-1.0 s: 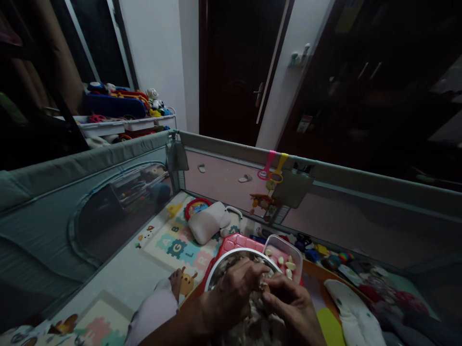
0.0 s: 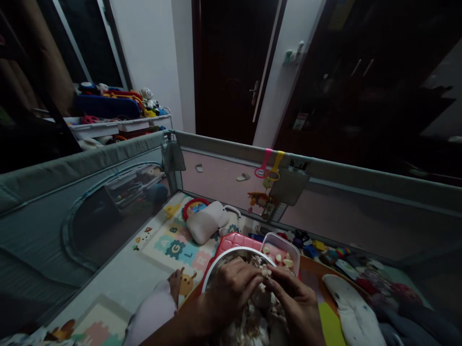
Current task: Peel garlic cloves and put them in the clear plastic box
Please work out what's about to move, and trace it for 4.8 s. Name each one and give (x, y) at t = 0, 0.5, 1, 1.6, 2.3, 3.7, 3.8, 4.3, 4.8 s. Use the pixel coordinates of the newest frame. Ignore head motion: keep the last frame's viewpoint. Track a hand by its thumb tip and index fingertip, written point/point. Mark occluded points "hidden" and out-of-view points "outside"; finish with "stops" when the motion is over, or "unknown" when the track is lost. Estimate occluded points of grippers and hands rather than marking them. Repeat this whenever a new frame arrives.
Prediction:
garlic clove: (265, 274) (264, 278) (271, 275) (260, 278) (258, 280) (262, 285) (262, 285) (261, 285) (257, 278)
left hand: (261, 276)/(265, 278) (251, 270)/(253, 279) (253, 277)/(259, 278) (258, 278)/(263, 283) (260, 280)/(258, 282) (253, 280)/(269, 282) (254, 281)/(270, 283) (255, 286)/(268, 285) (251, 278)/(256, 279)
right hand: (266, 279)/(265, 268) (266, 285)/(264, 275) (269, 274)/(264, 263) (264, 284)/(261, 276) (260, 282)/(255, 282) (269, 281)/(264, 287) (269, 279)/(265, 287) (264, 274)/(262, 286) (262, 280)/(255, 276)

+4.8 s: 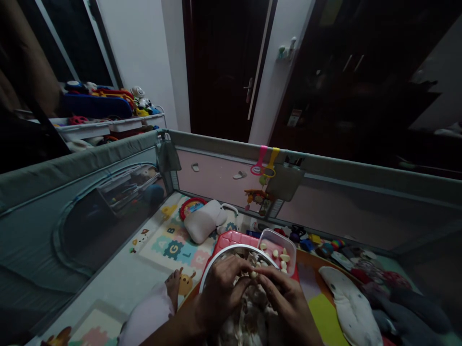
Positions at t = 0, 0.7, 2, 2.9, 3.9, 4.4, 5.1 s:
garlic clove: (253, 275) (256, 278) (256, 280) (258, 278) (270, 276) (271, 272) (285, 267)
left hand: (247, 275)/(253, 275) (250, 275)/(257, 281) (244, 272)/(249, 278) (254, 276)/(258, 278) (249, 272)/(243, 282) (250, 272)/(255, 275) (252, 273)/(257, 275)
right hand: (259, 276)/(251, 273) (259, 279)/(254, 277) (261, 282)/(257, 274) (259, 281)/(258, 270) (271, 273)/(268, 273) (274, 267)/(274, 279) (295, 248)/(279, 245)

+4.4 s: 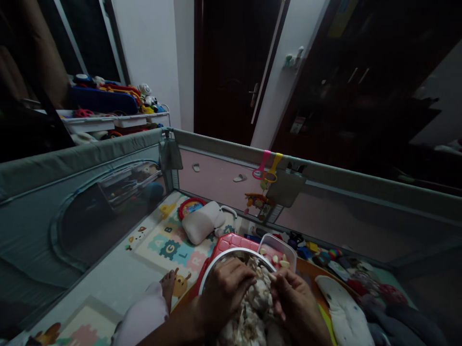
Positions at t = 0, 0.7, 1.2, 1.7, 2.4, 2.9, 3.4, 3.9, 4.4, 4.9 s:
garlic clove: (273, 278) (287, 273) (262, 287) (262, 283) (259, 286) (261, 283) (279, 272) (259, 279) stops
left hand: (252, 277)/(257, 280) (254, 278)/(259, 280) (257, 281)/(261, 286) (256, 280)/(260, 282) (256, 283)/(262, 287) (252, 276)/(257, 284) (251, 279)/(251, 285) (256, 282)/(263, 283) (256, 281)/(262, 291) (256, 279)/(263, 285)
right hand: (277, 273)/(276, 285) (298, 255)/(282, 251) (271, 282)/(258, 262) (261, 289)/(259, 278) (258, 287)/(255, 281) (260, 287)/(261, 278) (278, 272)/(276, 262) (260, 286)/(256, 270) (261, 293)/(254, 273) (260, 288)/(258, 275)

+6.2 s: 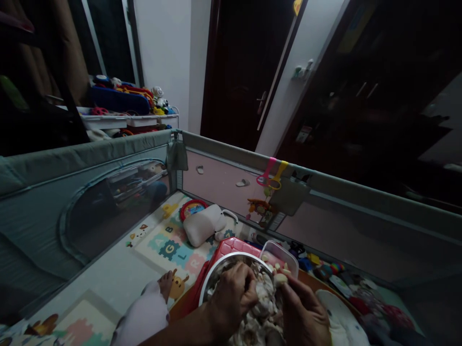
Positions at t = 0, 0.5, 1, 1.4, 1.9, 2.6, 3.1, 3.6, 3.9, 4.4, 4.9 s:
garlic clove: (279, 279) (276, 278) (263, 281) (260, 284) (263, 288) (267, 281) (273, 278) (274, 278) (270, 278) (263, 284) (266, 289)
left hand: (247, 279)/(253, 285) (251, 288)/(257, 289) (262, 285)/(267, 289) (258, 286)/(260, 289) (253, 281)/(256, 288) (257, 285)/(266, 275) (256, 291)/(259, 301) (249, 294)/(261, 295) (252, 289)/(260, 291) (262, 285)/(262, 288) (260, 289)/(262, 298)
right hand: (283, 281)/(284, 273) (277, 282)/(275, 268) (265, 293)/(265, 285) (265, 300)/(262, 290) (267, 290)/(267, 284) (269, 284)/(269, 278) (274, 280)/(271, 274) (275, 280)/(274, 279) (276, 280)/(274, 276) (264, 287)/(263, 282) (268, 292)/(271, 283)

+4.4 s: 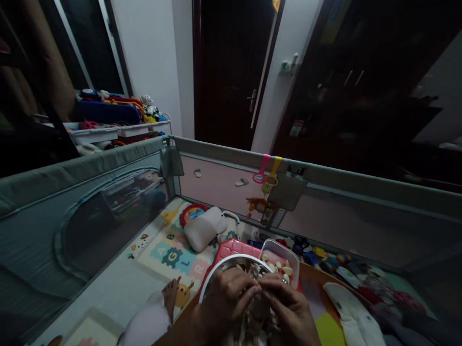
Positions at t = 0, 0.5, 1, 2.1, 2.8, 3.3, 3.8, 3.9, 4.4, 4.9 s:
garlic clove: (260, 285) (263, 291) (262, 289) (268, 276) (258, 288) (271, 284) (274, 276) (270, 277) (268, 281) (267, 285)
left hand: (258, 288)/(259, 290) (256, 291)/(259, 301) (252, 290)/(257, 301) (246, 288)/(252, 291) (250, 283)/(254, 292) (247, 284)/(251, 294) (257, 288)/(252, 297) (255, 286)/(256, 290) (259, 297)/(259, 306) (260, 293)/(264, 289)
right hand: (260, 289)/(260, 283) (265, 294)/(268, 284) (264, 291)/(265, 282) (272, 278)/(271, 272) (259, 297)/(257, 284) (269, 288)/(267, 280) (276, 277)/(269, 271) (273, 279)/(265, 267) (270, 280)/(268, 274) (271, 282)/(272, 285)

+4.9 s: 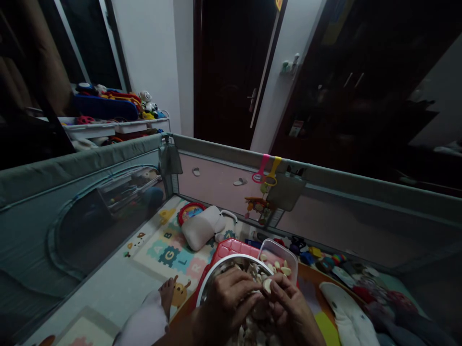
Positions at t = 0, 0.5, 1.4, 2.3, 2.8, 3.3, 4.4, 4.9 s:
white garlic bulb: hidden hidden (260, 306) (260, 306) (260, 306) (260, 306) hidden (243, 286)
left hand: (260, 294)/(264, 290) (261, 292)/(262, 297) (241, 270)/(244, 281) (240, 275)/(239, 283) (221, 270)/(236, 273) (225, 270)/(239, 273) (230, 261)/(240, 256) (233, 277)/(240, 265)
right hand: (270, 282)/(272, 286) (266, 288)/(269, 294) (275, 282)/(269, 268) (264, 297)/(260, 286) (264, 310)/(255, 304) (276, 288)/(266, 287) (245, 303)/(235, 311) (254, 269)/(259, 282)

